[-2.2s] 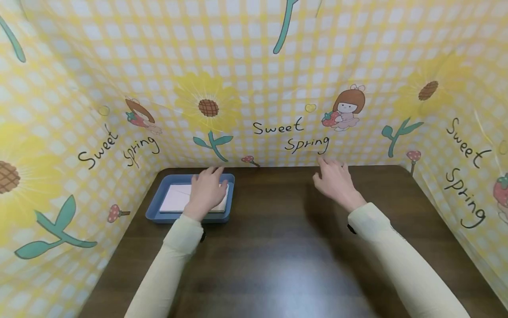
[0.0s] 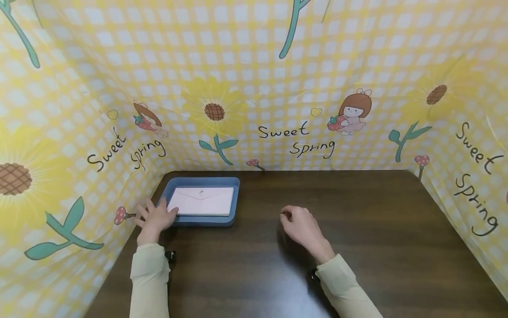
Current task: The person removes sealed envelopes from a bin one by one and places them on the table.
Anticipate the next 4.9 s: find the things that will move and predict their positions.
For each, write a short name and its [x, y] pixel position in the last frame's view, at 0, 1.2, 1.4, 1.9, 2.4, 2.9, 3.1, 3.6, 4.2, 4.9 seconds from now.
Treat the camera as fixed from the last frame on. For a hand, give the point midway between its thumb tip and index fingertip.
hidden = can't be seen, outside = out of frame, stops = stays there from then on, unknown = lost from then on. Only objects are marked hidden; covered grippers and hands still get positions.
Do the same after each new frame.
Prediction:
right hand: [272, 214] [230, 217] [222, 213] [217, 206] [217, 205] [218, 203] [219, 205] [217, 209] [217, 209] [222, 208]

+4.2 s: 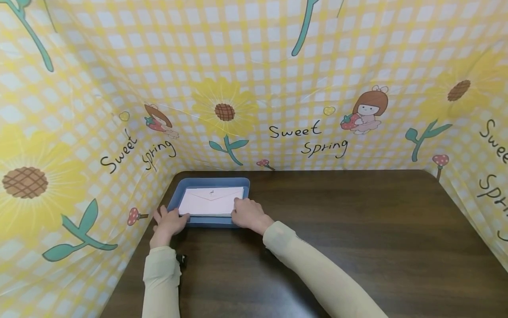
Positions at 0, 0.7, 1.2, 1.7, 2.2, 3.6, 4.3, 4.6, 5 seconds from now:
pink envelope: [211, 201] [211, 198] [212, 198] [217, 197] [217, 197] [223, 198] [229, 197] [232, 197] [238, 196]
left hand: [175, 211] [176, 210] [176, 211] [181, 211] [181, 211] [187, 211] [193, 210] [195, 210] [201, 210]
right hand: [228, 210] [232, 209] [234, 209] [239, 205] [238, 197] [246, 204] [253, 203] [256, 202] [262, 203]

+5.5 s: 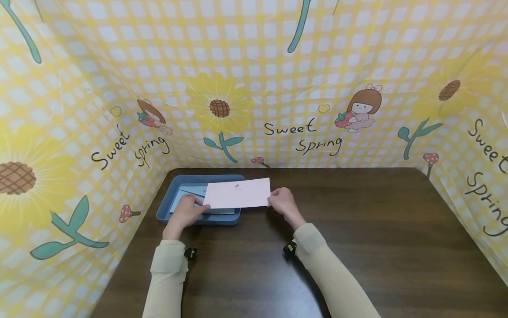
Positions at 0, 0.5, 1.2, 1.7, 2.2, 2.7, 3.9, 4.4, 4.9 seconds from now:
pink envelope: [237, 193] [243, 194] [248, 195] [249, 193] [254, 192] [260, 190] [273, 181] [279, 181] [280, 183]
left hand: [199, 207] [204, 208] [207, 207] [186, 204] [167, 197] [153, 205] stops
right hand: [262, 201] [266, 199] [271, 201] [271, 199] [276, 198] [281, 196] [294, 187] [300, 187] [300, 188]

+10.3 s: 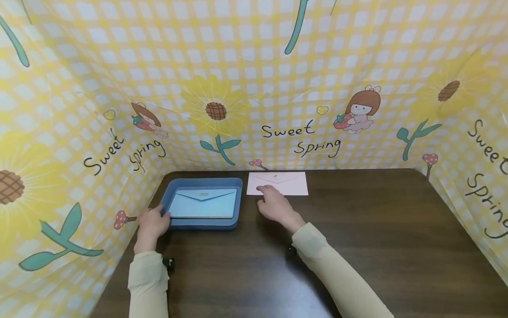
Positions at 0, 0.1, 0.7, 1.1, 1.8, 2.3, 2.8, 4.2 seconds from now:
left hand: [158, 208] [158, 209] [161, 210] [164, 210] [163, 211] [164, 212] [164, 212] [165, 216]
right hand: [250, 193] [247, 193] [229, 203] [225, 208] [220, 210] stops

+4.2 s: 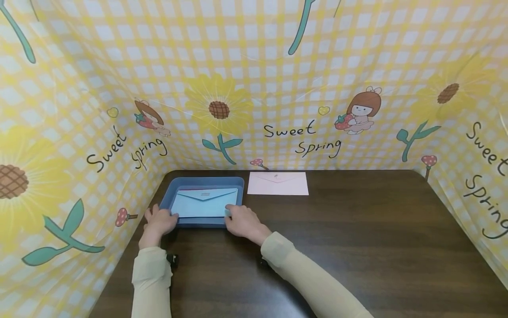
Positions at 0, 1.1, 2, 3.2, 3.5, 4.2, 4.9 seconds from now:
left hand: [166, 214] [174, 217] [174, 216] [168, 215] [169, 215] [171, 209] [175, 206]

